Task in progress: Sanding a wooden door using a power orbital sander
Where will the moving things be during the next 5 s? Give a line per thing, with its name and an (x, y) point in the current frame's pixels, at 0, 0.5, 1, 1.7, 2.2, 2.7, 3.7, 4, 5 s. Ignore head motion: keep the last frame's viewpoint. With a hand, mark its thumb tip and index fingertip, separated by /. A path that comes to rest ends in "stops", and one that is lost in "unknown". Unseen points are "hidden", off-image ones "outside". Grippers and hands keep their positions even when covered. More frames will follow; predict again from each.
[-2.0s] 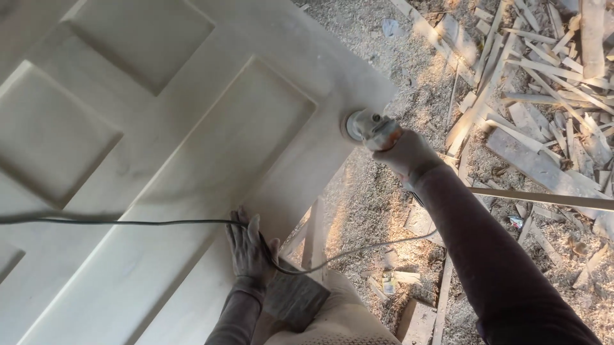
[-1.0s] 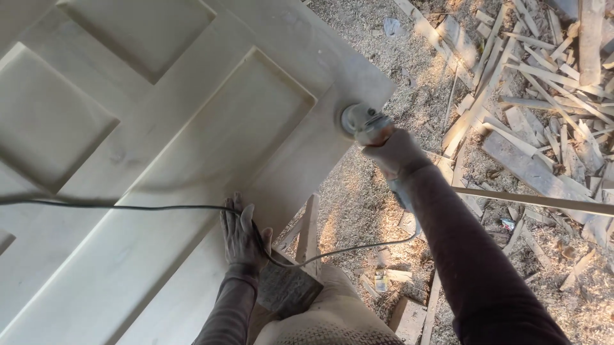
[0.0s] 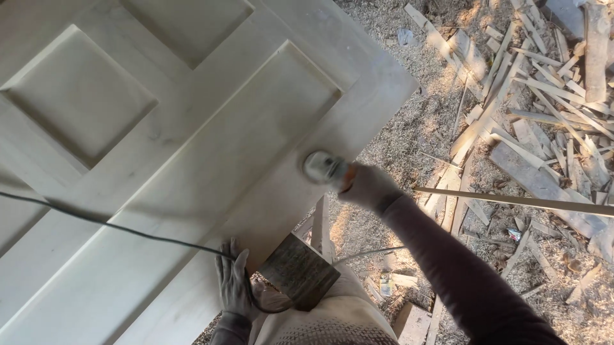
grey and orange corded power sander: (332, 172) (400, 102) (396, 87) (358, 119) (410, 67) (422, 92) (390, 85) (341, 132) (426, 95)
left hand: (261, 284)/(249, 250) (308, 245)/(291, 217) (307, 246)/(290, 216) (299, 244)/(283, 214) (301, 243)/(284, 215) (301, 244)/(284, 216) (301, 244)/(283, 218) (296, 245)/(281, 217) (300, 233)/(278, 212)
right hand: (343, 194)/(343, 191) (398, 127)/(400, 121) (390, 112)/(387, 103) (369, 142)/(369, 136) (406, 92)/(409, 85) (411, 117)/(414, 108) (383, 111)/(383, 98) (348, 158)/(347, 152) (409, 115)/(418, 113)

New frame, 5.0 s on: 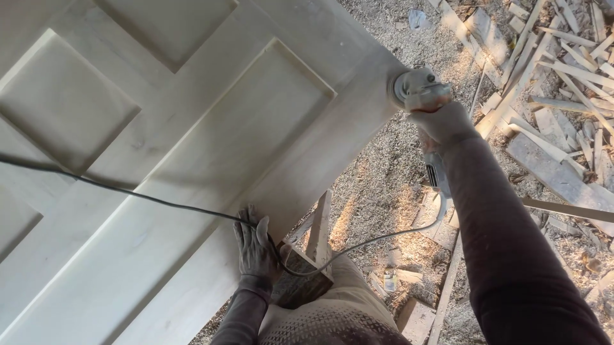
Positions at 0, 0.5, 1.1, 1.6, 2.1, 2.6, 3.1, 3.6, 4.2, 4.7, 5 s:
grey and orange corded power sander: (425, 96) (325, 187) (194, 302) (190, 316) (262, 249) (247, 234) (169, 324) (206, 310) (299, 214) (345, 135) (281, 183)
left hand: (289, 244)/(267, 220) (261, 293)/(253, 250) outside outside (206, 340)/(181, 311) outside/(168, 317) outside outside/(142, 337) (230, 287)/(202, 264) (237, 280)/(211, 254) (234, 283)/(210, 256)
right hand: (406, 118)/(417, 114) (302, 217)/(317, 203) (204, 325)/(213, 302) (192, 332)/(190, 310) (261, 277)/(281, 256) (242, 267)/(253, 250) outside/(187, 328) (207, 338)/(227, 317) (290, 248)/(313, 229) (333, 161)/(352, 150) (271, 215)/(293, 200)

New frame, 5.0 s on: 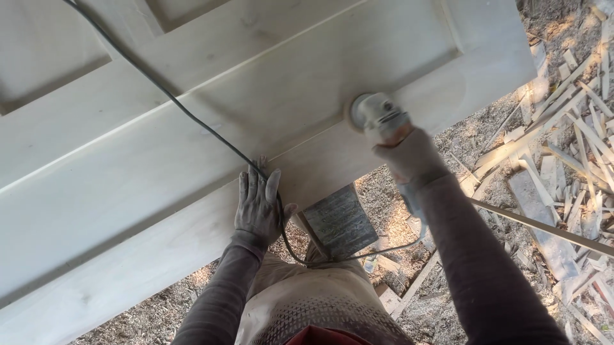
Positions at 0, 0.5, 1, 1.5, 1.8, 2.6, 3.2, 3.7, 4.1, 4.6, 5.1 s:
grey and orange corded power sander: (384, 122) (317, 187) (445, 102) (550, 67) (499, 92) (360, 183) (538, 94) (504, 95) (400, 157) (209, 260) (81, 323)
left hand: (297, 207)/(277, 173) (259, 226)/(238, 195) (355, 196)/(339, 161) (379, 174)/(369, 141) (381, 174)/(364, 143) (305, 262)/(302, 221) (361, 208)/(346, 171) (343, 222)/(335, 185) (225, 310)/(230, 256) outside/(53, 326) outside/(5, 326)
right hand: (364, 150)/(382, 144) (315, 207)/(331, 196) (430, 131)/(444, 122) (528, 83)/(538, 86) (477, 111)/(481, 108) (372, 205)/(379, 188) (521, 117)/(519, 107) (484, 115)/(485, 106) (381, 181)/(398, 179) (194, 286)/(202, 268) (97, 344)/(111, 314)

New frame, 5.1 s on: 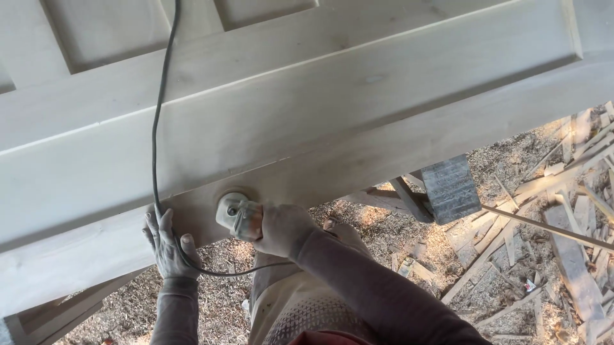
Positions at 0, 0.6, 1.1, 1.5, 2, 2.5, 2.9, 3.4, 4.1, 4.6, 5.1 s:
grey and orange corded power sander: (244, 218) (425, 138) (465, 155) (333, 187) (149, 241) (212, 243) (293, 216) (267, 231) (102, 280) (302, 223) (411, 189)
left hand: (187, 235)/(173, 210) (315, 203)/(301, 170) (316, 200)/(304, 170) (211, 226)/(198, 195) (71, 256)/(66, 226) (127, 257)/(118, 224) (175, 246)/(163, 212) (152, 252)/(151, 216) (49, 268)/(54, 234) (201, 239)/(183, 207) (259, 217)/(249, 186)
right hand: (256, 239)/(265, 217) (403, 160)/(424, 158) (442, 171)/(459, 176) (308, 215)/(332, 210) (145, 265)/(154, 253) (202, 263)/(225, 254) (275, 238)/(302, 232) (248, 253)/(256, 238) (112, 303)/(127, 291) (287, 248)/(310, 236) (388, 202)/(403, 207)

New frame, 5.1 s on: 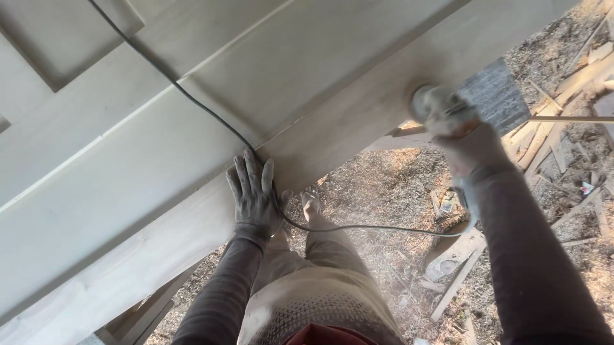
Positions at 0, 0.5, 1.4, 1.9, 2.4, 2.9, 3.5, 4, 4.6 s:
grey and orange corded power sander: (447, 114) (358, 153) (95, 332) (141, 305) (233, 210) (86, 288) outside outside outside
left hand: (290, 190)/(270, 161) (250, 219)/(240, 187) outside/(18, 322) (87, 314)/(62, 297) (110, 302)/(97, 274) outside/(1, 320) outside outside outside
right hand: (424, 136)/(441, 137) (351, 185)/(356, 178) outside (139, 327)/(155, 306) (219, 234)/(240, 226) (76, 315)/(107, 301) outside outside outside

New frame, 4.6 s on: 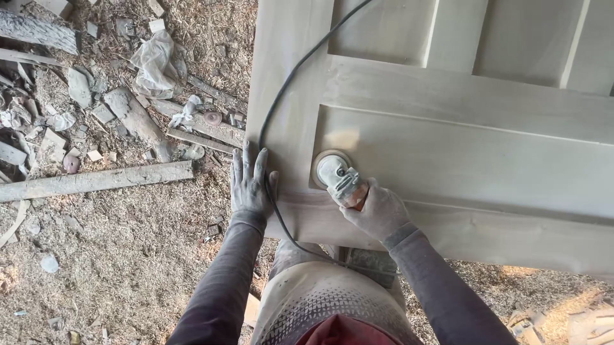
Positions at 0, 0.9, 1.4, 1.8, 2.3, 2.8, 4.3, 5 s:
grey and orange corded power sander: (343, 182) (461, 198) (479, 199) (392, 192) (345, 170) (480, 182) (487, 197) (372, 157)
left hand: (277, 173)/(265, 151) (297, 181)/(280, 146) (300, 176)/(284, 141) (298, 174)/(285, 141) (297, 176)/(285, 142) (298, 175)/(282, 142) (299, 174)/(285, 138) (387, 232)/(359, 189)
right hand: (345, 208)/(364, 194) (436, 217)/(456, 217) (446, 212)/(460, 216) (377, 213)/(400, 210) (344, 195)/(364, 185) (450, 200)/(475, 200) (458, 205)/(476, 212) (362, 177)/(382, 173)

